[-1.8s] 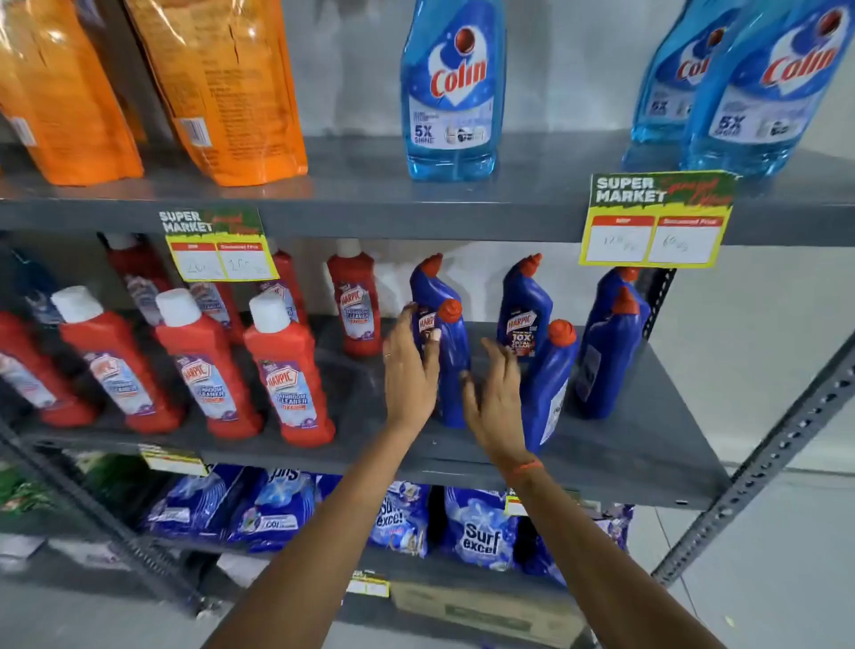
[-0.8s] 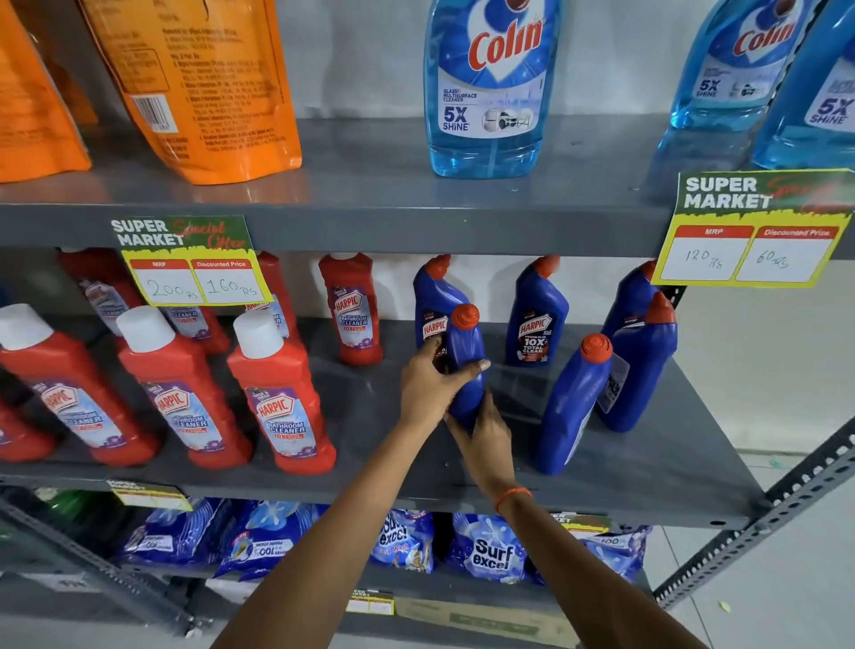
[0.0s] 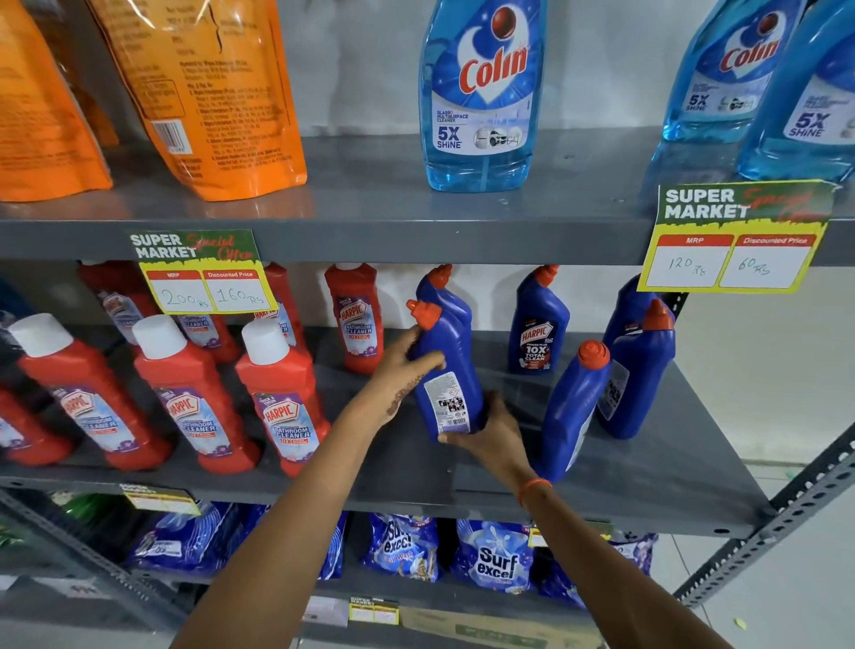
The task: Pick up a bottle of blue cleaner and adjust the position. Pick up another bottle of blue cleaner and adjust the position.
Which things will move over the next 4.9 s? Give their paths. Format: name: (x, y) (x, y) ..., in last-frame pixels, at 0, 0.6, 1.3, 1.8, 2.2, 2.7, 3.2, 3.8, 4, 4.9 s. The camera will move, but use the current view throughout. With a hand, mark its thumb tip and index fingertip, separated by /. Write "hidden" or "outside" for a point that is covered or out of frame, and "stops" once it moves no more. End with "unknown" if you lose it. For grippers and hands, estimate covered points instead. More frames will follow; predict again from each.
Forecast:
blue Harpic bottle: (572, 409) (572, 409) (572, 409) (572, 409) (572, 409) (564, 398) (563, 386) (559, 393) stops
left hand: (451, 360)/(445, 336) (452, 372)/(447, 337) (425, 368)/(418, 326) (456, 368)/(432, 314) (570, 390)/(548, 357) (583, 404)/(558, 366) (603, 367)/(568, 351) (557, 388)/(545, 347) (550, 389)/(536, 347) (658, 382)/(626, 324)
right hand: (438, 441)/(471, 408) (429, 453)/(446, 385) (426, 421)/(461, 393) (467, 407)/(499, 369) (592, 431)/(608, 401) (566, 459)/(573, 424) (545, 448)/(581, 431) (546, 447)/(565, 411) (541, 445)/(562, 409) (616, 415)/(634, 400)

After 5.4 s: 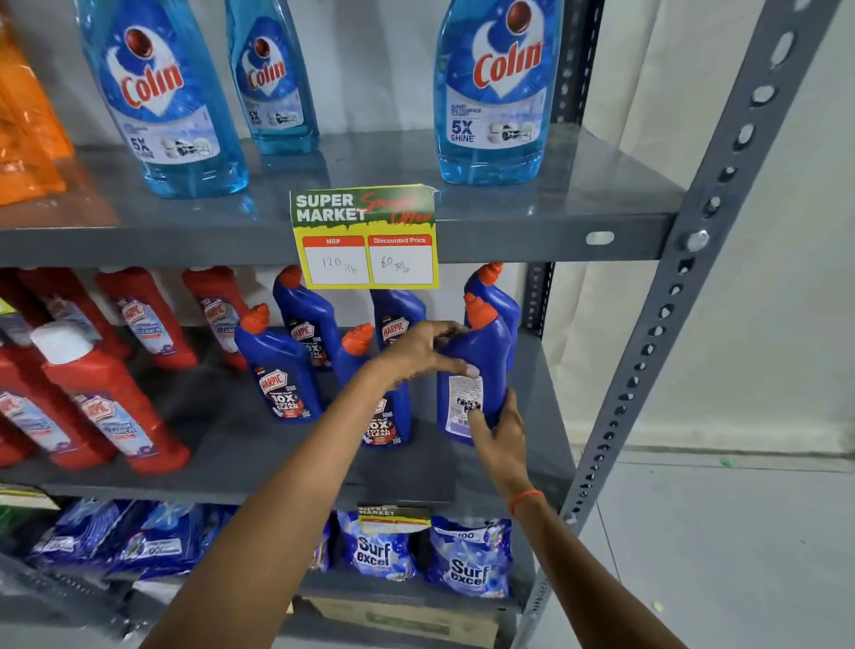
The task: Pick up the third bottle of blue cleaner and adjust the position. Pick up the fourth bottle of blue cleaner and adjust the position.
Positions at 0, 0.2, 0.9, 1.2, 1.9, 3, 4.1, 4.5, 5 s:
blue Harpic bottle: (375, 395) (375, 395) (375, 395) (375, 395) (375, 395) (375, 395) (390, 416) (397, 417) (397, 417)
blue Harpic bottle: (474, 371) (471, 366) (485, 370) (486, 367) (501, 396) (498, 419) stops
left hand: (476, 374)/(473, 341) (494, 355)/(458, 343) (499, 354)/(473, 340) (490, 351)/(472, 340) (473, 423)/(472, 406) (345, 412)/(323, 383) (363, 454)/(357, 417) (272, 373)/(247, 345) (261, 373)/(268, 362)
right hand: (471, 409)/(482, 395) (441, 417)/(499, 381) (490, 398)/(498, 374) (498, 391)/(503, 367) (522, 451)/(516, 426) (395, 438)/(398, 429) (401, 457)/(416, 436) (276, 398)/(280, 355) (282, 383)/(298, 378)

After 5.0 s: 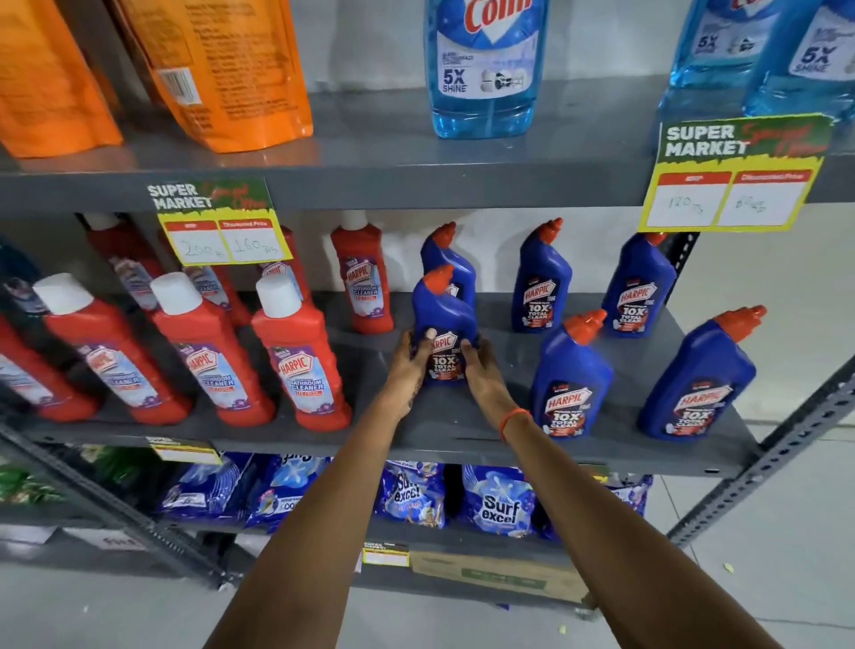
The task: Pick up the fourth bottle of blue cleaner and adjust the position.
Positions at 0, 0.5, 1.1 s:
blue Harpic bottle: (445, 328) (439, 368) (439, 369)
left hand: (433, 333)/(430, 323) (427, 373)/(429, 366) (438, 389)/(405, 362)
right hand: (460, 342)/(462, 339) (458, 386)/(462, 376) (460, 394)/(472, 378)

